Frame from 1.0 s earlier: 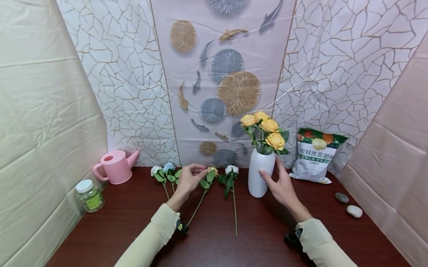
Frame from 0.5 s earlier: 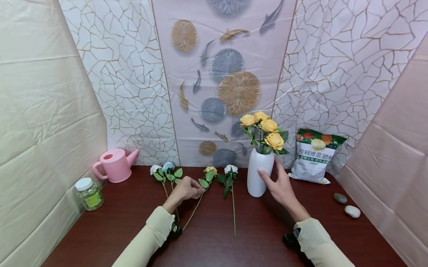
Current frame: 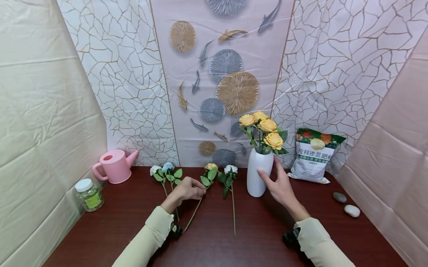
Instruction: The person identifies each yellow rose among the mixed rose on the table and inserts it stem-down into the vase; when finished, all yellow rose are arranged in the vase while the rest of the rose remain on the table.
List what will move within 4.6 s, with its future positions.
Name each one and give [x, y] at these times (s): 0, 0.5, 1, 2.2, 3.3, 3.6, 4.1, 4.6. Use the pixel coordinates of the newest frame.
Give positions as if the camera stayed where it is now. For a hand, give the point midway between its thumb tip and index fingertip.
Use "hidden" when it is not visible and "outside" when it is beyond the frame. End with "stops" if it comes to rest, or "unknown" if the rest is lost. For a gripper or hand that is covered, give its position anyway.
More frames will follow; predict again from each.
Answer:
yellow rose: [211, 168] [213, 150] [210, 138] [213, 88] [238, 114] [243, 119] [240, 128] [249, 132]
left hand: [210, 190] [213, 176] [215, 167] [233, 121] [252, 134] [255, 140] [255, 142] [259, 145]

